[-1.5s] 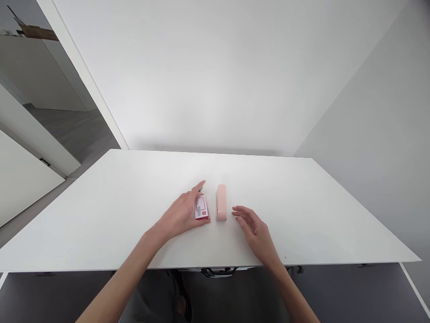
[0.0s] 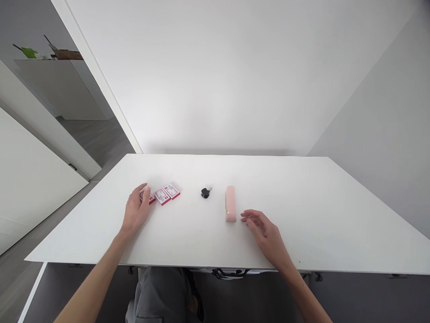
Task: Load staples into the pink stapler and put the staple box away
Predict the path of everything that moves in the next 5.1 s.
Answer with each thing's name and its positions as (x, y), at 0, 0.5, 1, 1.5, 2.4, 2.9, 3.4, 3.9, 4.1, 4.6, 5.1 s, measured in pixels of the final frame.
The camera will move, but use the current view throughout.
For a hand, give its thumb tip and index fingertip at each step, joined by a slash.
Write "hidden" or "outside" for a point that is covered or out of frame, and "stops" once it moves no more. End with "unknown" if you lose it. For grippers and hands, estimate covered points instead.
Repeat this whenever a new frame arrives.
pink stapler: (230, 204) (230, 204) (231, 202) (232, 197) (226, 205) (224, 210) (224, 212) (228, 209) stops
red and white staple box: (147, 196) (140, 202) (133, 207) stops
black binder clips: (206, 192) (206, 192) (206, 192) (201, 184) (151, 184) stops
left hand: (149, 189)/(148, 185) (169, 198)/(169, 188) (182, 207)/(185, 195) (210, 195)/(212, 189) (219, 212)/(222, 206) (223, 215)/(222, 214) (224, 217)/(220, 218) (227, 215)/(225, 212) (226, 215)/(228, 213) (228, 214)/(224, 214) (228, 217)/(224, 214)
right hand: (248, 219)/(244, 215) (248, 219)/(245, 216) (224, 210)/(233, 196) (235, 205)/(234, 197) (232, 211)/(229, 204) (223, 213)/(223, 209) (225, 213)/(224, 209) (231, 205)/(229, 203) stops

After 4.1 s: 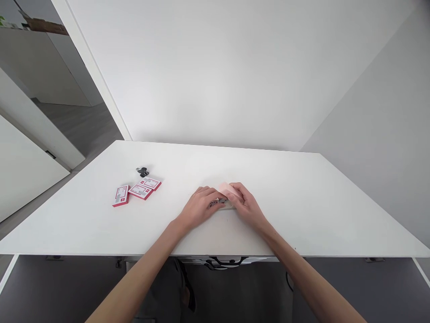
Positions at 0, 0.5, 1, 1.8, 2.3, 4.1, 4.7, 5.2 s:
pink stapler: (226, 196) (227, 195) (226, 195) (223, 205) (225, 206) hidden (162, 171) (162, 171)
silver strip of staples: hidden hidden hidden hidden hidden (184, 193) (167, 188) (179, 189)
left hand: (224, 204)/(225, 202) (225, 203)/(221, 203) (226, 205)/(221, 203) (222, 204)/(223, 208) (227, 201)/(224, 205) (183, 188)/(185, 193) (165, 186)/(168, 186) (178, 188)/(179, 185)

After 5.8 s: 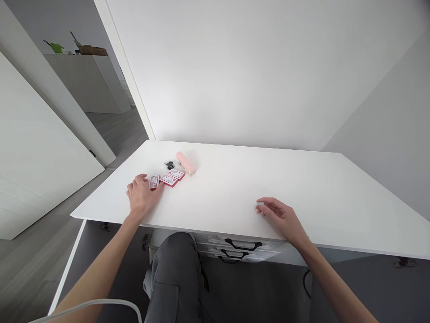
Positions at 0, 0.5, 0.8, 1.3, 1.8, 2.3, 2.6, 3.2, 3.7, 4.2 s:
red and white staple box: (154, 181) (189, 190) (231, 199) (238, 202) (239, 209) stops
silver strip of staples: (258, 208) (258, 207) (259, 206) (258, 208) (259, 201) (236, 205) (232, 207) stops
left hand: (162, 183)/(148, 177) (186, 196)/(179, 186) (228, 204)/(225, 193) (235, 207)/(233, 195) (238, 215)/(237, 198) (231, 212)/(230, 204) stops
right hand: (261, 207)/(257, 205) (260, 207)/(256, 206) (260, 209)/(254, 208) (258, 210)/(253, 208) (260, 203)/(255, 201) (238, 206)/(235, 205) (233, 208)/(230, 206) (241, 213)/(234, 211) (238, 207)/(235, 207) (236, 204)/(235, 209)

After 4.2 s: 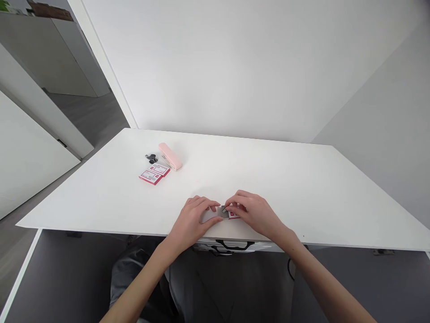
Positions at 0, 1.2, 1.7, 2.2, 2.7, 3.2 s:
red and white staple box: (229, 213) (238, 211) (241, 210) (234, 206) (153, 192) (145, 186)
left hand: (222, 217)/(221, 208) (228, 216)/(230, 205) (235, 216)/(234, 205) (230, 212)/(227, 202) (151, 199)/(150, 189) (156, 203)/(149, 192)
right hand: (228, 205)/(226, 211) (243, 218)/(237, 206) (245, 217)/(238, 205) (246, 213)/(242, 199) (250, 206)/(244, 198) (250, 205)/(244, 201)

